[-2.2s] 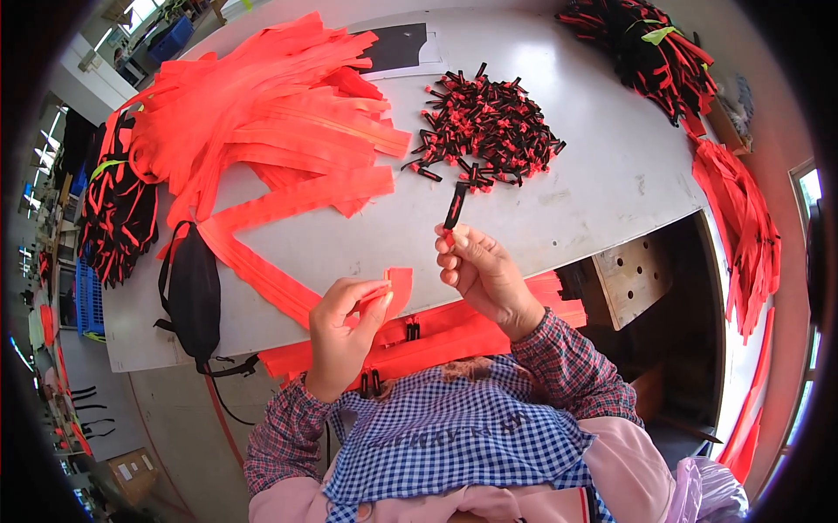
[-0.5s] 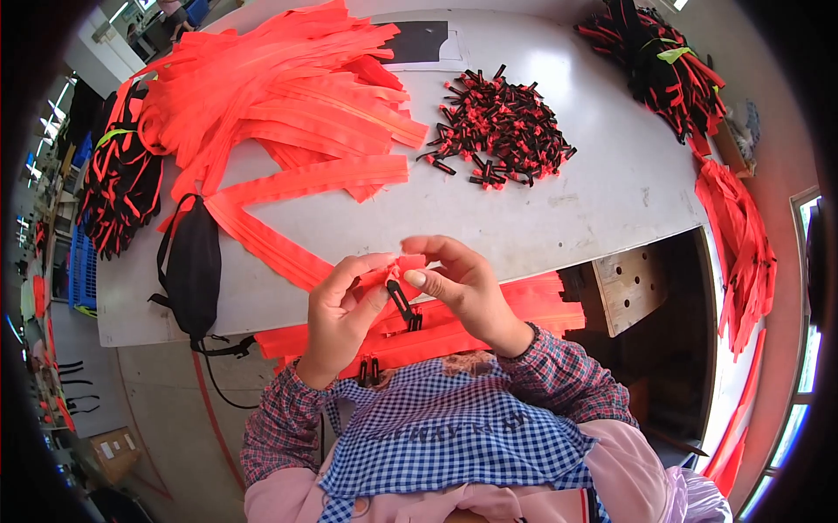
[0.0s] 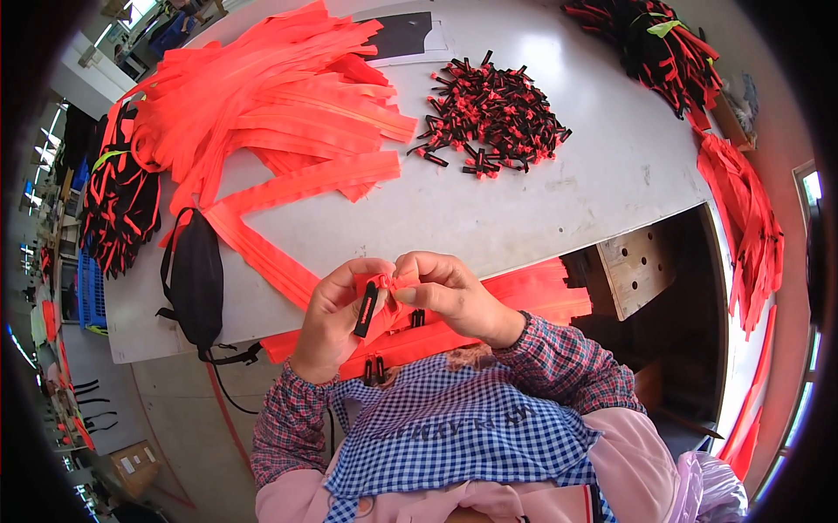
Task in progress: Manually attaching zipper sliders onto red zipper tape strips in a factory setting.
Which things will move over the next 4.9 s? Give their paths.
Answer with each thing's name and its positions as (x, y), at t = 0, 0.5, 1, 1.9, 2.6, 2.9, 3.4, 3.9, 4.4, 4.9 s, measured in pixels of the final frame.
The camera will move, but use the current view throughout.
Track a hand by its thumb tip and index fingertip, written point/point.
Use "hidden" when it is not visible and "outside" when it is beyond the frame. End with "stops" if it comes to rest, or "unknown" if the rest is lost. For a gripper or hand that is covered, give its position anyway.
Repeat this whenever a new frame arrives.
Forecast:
red zipper tape strip: (304, 288) (304, 291) (306, 285) (309, 285) (320, 282) (314, 282) (384, 272) (437, 220) (412, 323) (377, 331)
zipper slider with black pull tab: (367, 307) (363, 306) (361, 311) (384, 329) (389, 338) (380, 323) (454, 269) (523, 217) (501, 297) hidden
left hand: (372, 291)/(383, 263) (377, 297)/(392, 274) (392, 313)/(389, 273) (387, 325)/(388, 311) (390, 322)/(397, 305) (409, 309)/(402, 292) (388, 285)/(370, 279) (283, 294)/(265, 286) (278, 304)/(273, 291) (283, 345)/(274, 340)
right hand: (402, 291)/(401, 296) (403, 290)/(403, 297) (401, 295)/(392, 294) (396, 334)/(391, 312) (400, 331)/(403, 313) (406, 305)/(407, 299) (563, 148)/(548, 154) (678, 165)/(661, 164) (562, 253)/(570, 243) (451, 301)/(448, 281)

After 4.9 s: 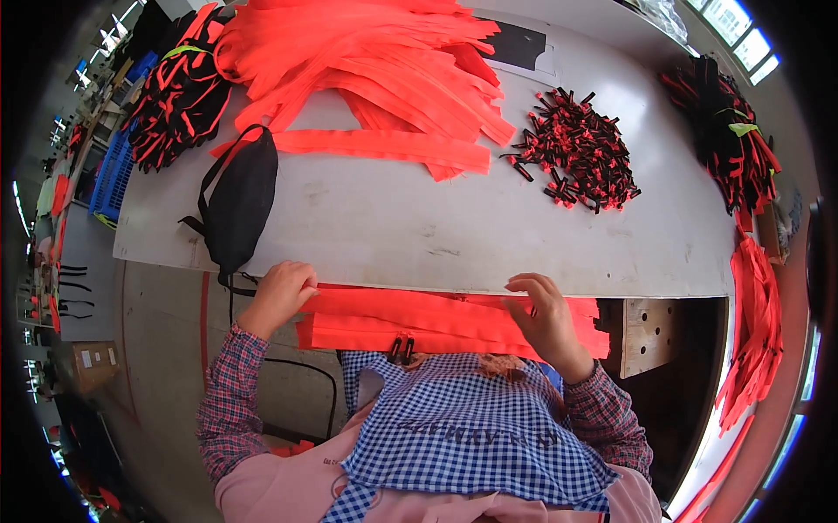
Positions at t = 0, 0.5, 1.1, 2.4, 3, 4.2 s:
red zipper tape strip: (426, 311) (411, 322) (437, 312) (462, 300) (466, 312) (483, 324)
zipper slider with black pull tab: (522, 171) (522, 171) (522, 171) (504, 243) hidden (470, 309)
left hand: (316, 294)/(309, 286) (344, 247)/(332, 212) (415, 279)/(423, 255) (454, 261)/(460, 243) (460, 277)/(468, 262) (468, 286)/(479, 259)
right hand: (507, 305)/(512, 286) (383, 290)/(385, 285) (435, 273)/(430, 268) (499, 250)/(499, 238) (487, 287)/(486, 260) (487, 278)/(483, 282)

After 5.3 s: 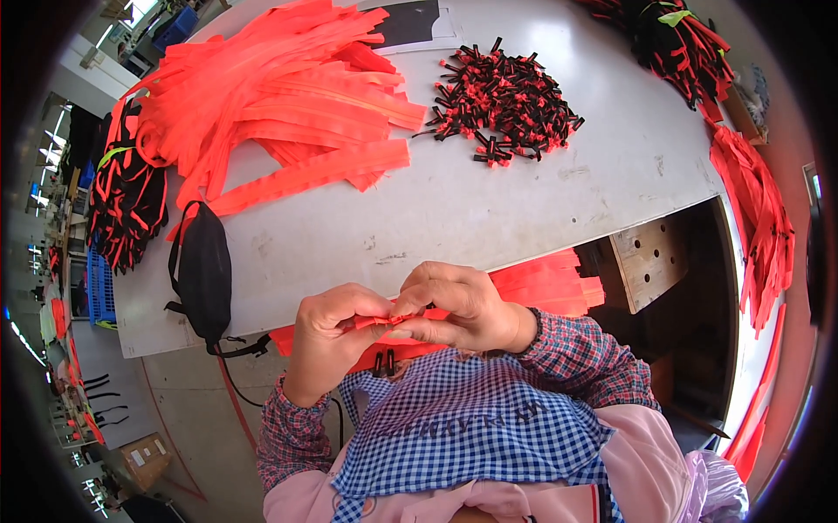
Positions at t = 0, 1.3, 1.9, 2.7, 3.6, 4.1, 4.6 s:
red zipper tape strip: (409, 343) (413, 329) (334, 324) (292, 293) (334, 250) (354, 260) (354, 263)
zipper slider with black pull tab: hidden hidden (421, 331) (433, 305) (394, 255) (365, 266) (372, 278)
zipper slider with black pull tab: (394, 320) (394, 319) (337, 258) (184, 265) (243, 244) (253, 240) (253, 240)
left hand: (390, 326)/(389, 315) (398, 296)/(394, 279) (329, 240)/(337, 209) (134, 264)/(140, 235) (372, 270)/(381, 265) (384, 284)/(390, 273) (384, 289)/(384, 291)
right hand: (401, 337)/(395, 313) (388, 284)/(400, 278) outside/(397, 10) (426, 330)/(420, 303) (394, 297)/(412, 290) (414, 300)/(430, 296) (421, 320)/(433, 310)

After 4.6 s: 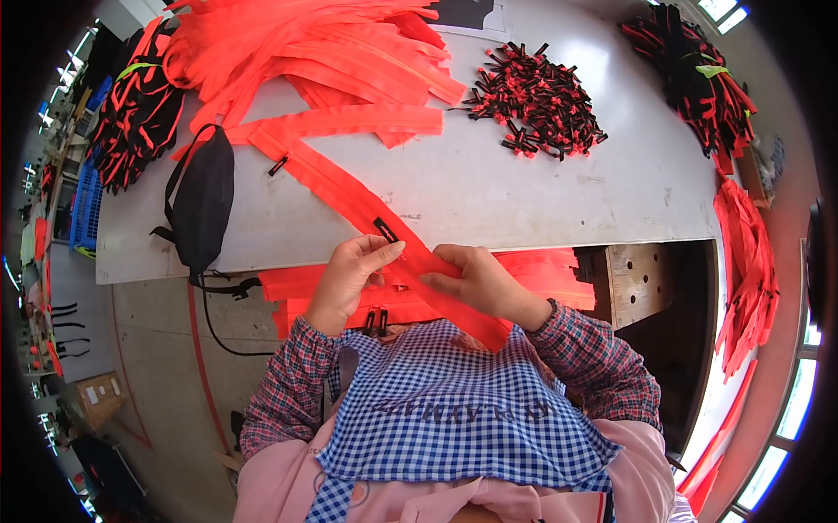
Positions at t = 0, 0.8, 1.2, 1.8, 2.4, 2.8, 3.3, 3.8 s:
red zipper tape strip: (369, 213) (366, 213) (363, 223) (364, 196) (382, 270) (431, 305) (443, 301) (443, 301)
red zipper tape strip: (316, 123) (316, 123) (316, 123) (316, 123) (316, 123) (316, 123) (305, 125) (341, 185)
zipper slider with black pull tab: (385, 231) (391, 238) (415, 258) (409, 248) hidden hidden hidden hidden
zipper slider with black pull tab: (278, 165) (278, 165) (272, 172) (269, 152) (232, 187) (267, 229) (326, 291) hidden
left hand: (398, 243)/(394, 247) (401, 257)/(398, 244) (404, 267)/(400, 259) (407, 263)/(403, 257) (250, 188)/(245, 196) (302, 277)/(284, 262) (395, 133)/(393, 113) (434, 192)/(424, 192)
right hand: (429, 281)/(441, 274) (418, 267)/(414, 265) (407, 245)/(398, 256) (411, 233)/(406, 255) (484, 336)/(494, 334) (546, 299)/(549, 285) (510, 284)/(510, 275) (482, 214)/(487, 193)

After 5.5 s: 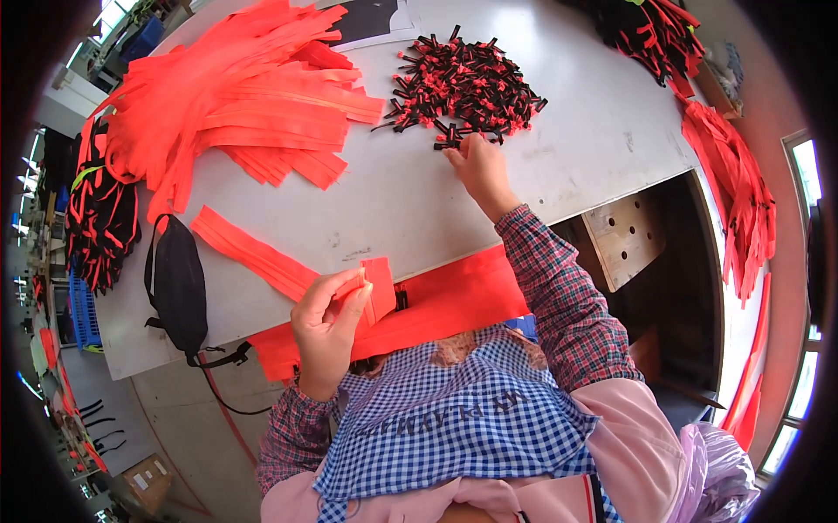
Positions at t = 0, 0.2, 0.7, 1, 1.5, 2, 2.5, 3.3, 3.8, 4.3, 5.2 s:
red zipper tape strip: (299, 284) (288, 284) (276, 284) (269, 291) (263, 293) (266, 293) (271, 294) (268, 293) (265, 295) (270, 291) (271, 293)
zipper slider with black pull tab: (446, 145) (440, 144) (350, 272) (348, 281) (328, 279) (326, 280) (337, 282) (330, 287) (341, 307) (351, 323) (355, 324)
left hand: (366, 290)/(359, 270) (355, 288)/(350, 268) (366, 279)/(363, 260) (363, 283)/(360, 264) (348, 278)/(343, 254) (340, 285)/(339, 252) (348, 292)/(359, 265) (362, 301)/(354, 257) (364, 308)/(358, 292) (365, 317)/(364, 304) (366, 325)/(362, 309)
right hand: (449, 153)/(462, 150) (450, 154)/(458, 152) (395, 254)/(378, 238) (382, 274)/(362, 256) (371, 269)/(357, 252) (366, 281)/(372, 286) (373, 286)/(385, 293) (372, 283)/(370, 283) (371, 319)/(360, 295) (372, 333)/(358, 310) (370, 332)/(364, 312)

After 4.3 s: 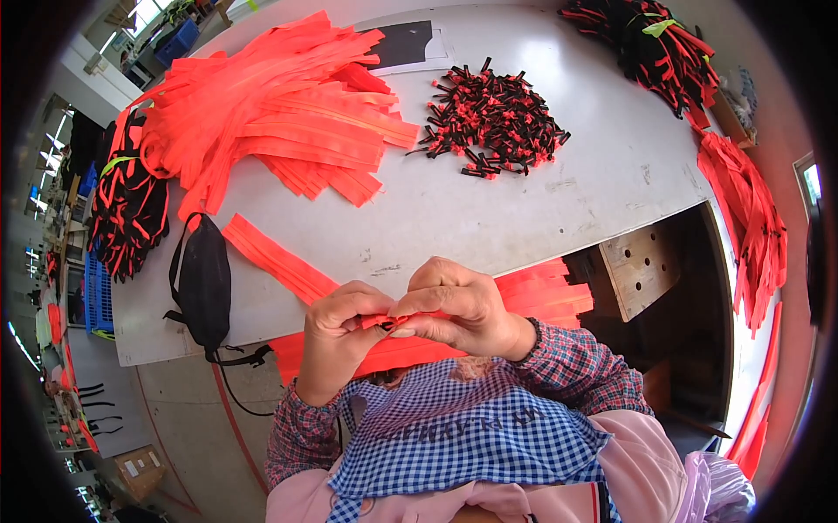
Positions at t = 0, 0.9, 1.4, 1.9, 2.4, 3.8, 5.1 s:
red zipper tape strip: (316, 288) (317, 289) (317, 292) (319, 287) (325, 291) (355, 348) (374, 320)
zipper slider with black pull tab: (386, 324) (390, 326) (389, 328) (378, 313) (373, 318) (405, 310) (428, 299)
left hand: (396, 324)/(397, 311) (396, 330)/(395, 315) (398, 331)/(400, 316) (398, 313)/(395, 304) (417, 320)/(414, 301) (358, 310)/(348, 274) (349, 305)/(345, 292)
right hand: (404, 337)/(394, 313) (402, 335)/(399, 316) (404, 339)/(402, 320) (400, 321)/(400, 308) (420, 252)/(419, 264) (367, 289)/(366, 280) (480, 179)/(484, 163)

